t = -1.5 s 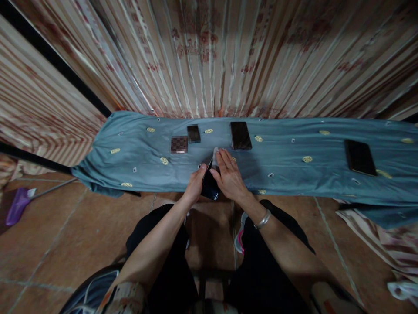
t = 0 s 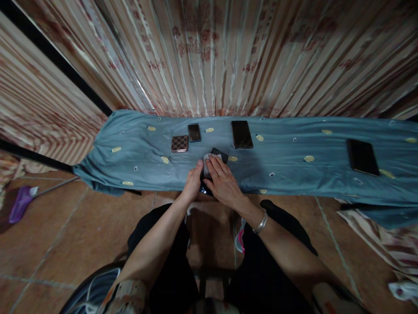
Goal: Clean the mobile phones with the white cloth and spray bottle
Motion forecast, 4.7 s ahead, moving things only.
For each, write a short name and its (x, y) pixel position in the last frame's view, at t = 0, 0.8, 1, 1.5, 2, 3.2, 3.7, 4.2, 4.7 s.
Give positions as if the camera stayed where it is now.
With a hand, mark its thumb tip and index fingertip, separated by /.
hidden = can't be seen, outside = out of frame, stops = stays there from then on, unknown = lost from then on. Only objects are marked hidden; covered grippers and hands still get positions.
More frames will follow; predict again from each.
black smartphone: (214, 167) (209, 168) (209, 166) (202, 159) (196, 153) (206, 150) (214, 148) (233, 146) (238, 141)
white cloth: (209, 163) (218, 154) (218, 153) (208, 160) (205, 164) (203, 164) (237, 160) (250, 169) (259, 164)
left hand: (202, 160)/(212, 162) (199, 155)/(213, 158) (196, 154)/(210, 157) (186, 148)/(203, 150) (179, 149)/(193, 144) (192, 146)/(206, 144) (199, 141)/(213, 139) (220, 139)/(232, 137) unknown
right hand: (206, 179)/(205, 159) (215, 165)/(217, 148) (215, 165)/(217, 148) (205, 173)/(207, 153) (205, 176)/(202, 157) (206, 170)/(199, 167) (239, 154)/(234, 153) (245, 160)/(244, 163) (256, 155)/(255, 158)

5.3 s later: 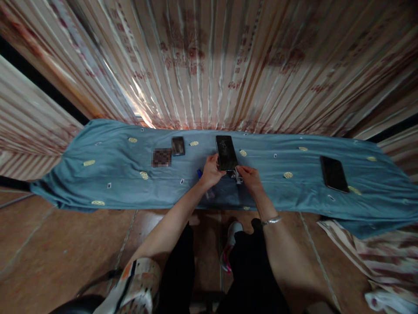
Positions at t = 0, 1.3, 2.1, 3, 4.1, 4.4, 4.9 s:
white cloth: (238, 176) (236, 170) (189, 169) (182, 170) (177, 174) (181, 177) (184, 177)
left hand: (227, 174)/(223, 156) (222, 170)/(218, 155) (189, 174)/(189, 170) (185, 174)/(184, 172) (174, 170)/(175, 170) (178, 174)/(177, 172) (180, 174)/(185, 172)
right hand: (235, 166)/(235, 169) (236, 161)/(234, 161) (191, 177)/(191, 160) (182, 179)/(184, 168) (201, 186)/(204, 177) (200, 181)/(201, 181) (196, 184)/(196, 170)

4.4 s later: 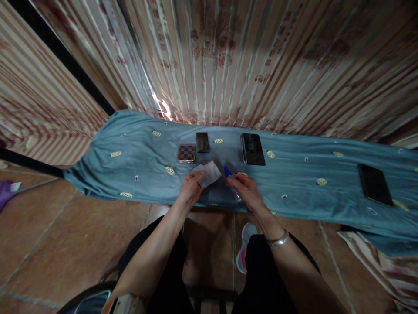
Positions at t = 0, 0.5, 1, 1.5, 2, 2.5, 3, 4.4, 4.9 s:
white cloth: (208, 174) (211, 174) (212, 173) (213, 174) (212, 173) (211, 172) (211, 173) (220, 177) (221, 177)
left hand: (206, 170)/(204, 168) (207, 171)/(211, 169) (217, 181)/(218, 172) (218, 183)/(219, 173) (217, 182)/(218, 171) (215, 180)/(216, 168) (210, 173)/(210, 162) (195, 162)/(180, 146) (195, 160)/(176, 145)
right hand: (228, 179)/(227, 180) (226, 182)/(222, 167) (223, 189)/(217, 168) (224, 187)/(218, 170) (222, 187)/(217, 171) (222, 186)/(223, 164) (231, 182)/(234, 164) (226, 172)/(226, 173) (228, 172)/(228, 173)

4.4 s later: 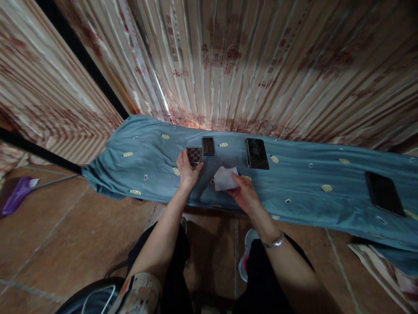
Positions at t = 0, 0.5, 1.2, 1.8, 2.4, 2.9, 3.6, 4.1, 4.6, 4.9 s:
white cloth: (225, 179) (226, 179) (228, 172) (231, 167) (235, 169) (227, 170) (217, 171) (209, 177) (218, 171) (218, 169)
brown checkered flip phone: (193, 156) (193, 155) (198, 163) (221, 181) (221, 178) (219, 182) (212, 185) (209, 172) (212, 179) (215, 184)
left hand: (201, 164)/(187, 148) (201, 162)/(183, 147) (204, 171)/(187, 151) (224, 194)/(213, 163) (206, 170)/(214, 173) (207, 176)/(222, 177) (212, 177)/(220, 173) (198, 172)/(210, 168) (205, 173)/(215, 168) (212, 177)/(219, 172)

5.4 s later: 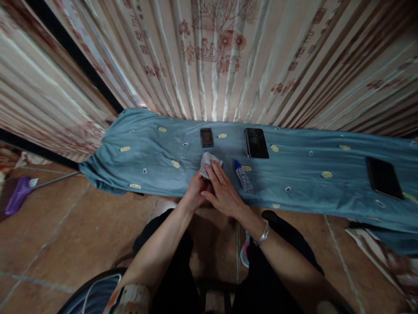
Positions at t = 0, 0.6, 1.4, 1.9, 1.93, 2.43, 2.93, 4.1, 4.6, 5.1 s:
white cloth: (210, 164) (210, 169) (218, 161) (220, 162) (220, 162) (221, 160) (222, 160) (231, 168) (227, 172) (223, 176)
brown checkered flip phone: (208, 177) (204, 162) (214, 174) (217, 173) (217, 173) (217, 172) (218, 172) (221, 172) (212, 166) (213, 169)
left hand: (208, 167)/(213, 160) (199, 162)/(206, 156) (214, 169)/(219, 166) (220, 171)/(220, 163) (219, 171)/(219, 163) (221, 173)/(217, 161) (222, 172)/(216, 160) (224, 175)/(222, 165) (216, 166)/(216, 164) (217, 166)/(212, 158)
right hand: (201, 192)/(205, 164) (202, 195)/(205, 169) (212, 185)/(218, 160) (218, 179)/(220, 158) (218, 180)/(219, 159) (216, 183)/(218, 164) (216, 184)/(219, 162) (234, 164)/(222, 161) unknown

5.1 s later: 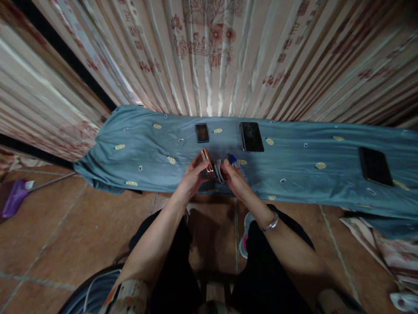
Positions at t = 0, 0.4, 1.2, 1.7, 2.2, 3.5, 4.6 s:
white cloth: (219, 170) (222, 171) (217, 181) (217, 179) (211, 160) (222, 161) (223, 161)
brown checkered flip phone: (208, 164) (213, 166) (209, 165) (203, 162) (206, 162) (217, 171) (213, 167)
left hand: (211, 160)/(207, 153) (216, 167)/(200, 150) (219, 173)/(195, 145) (213, 166)/(191, 144) (208, 156)/(212, 156) (220, 167)/(221, 164) (210, 162)/(210, 155)
right hand: (223, 159)/(211, 166) (221, 158)/(209, 167) (219, 165)/(210, 171) (217, 170)/(217, 172) (211, 177)/(208, 159) (225, 163)/(214, 152) (219, 167)/(213, 161)

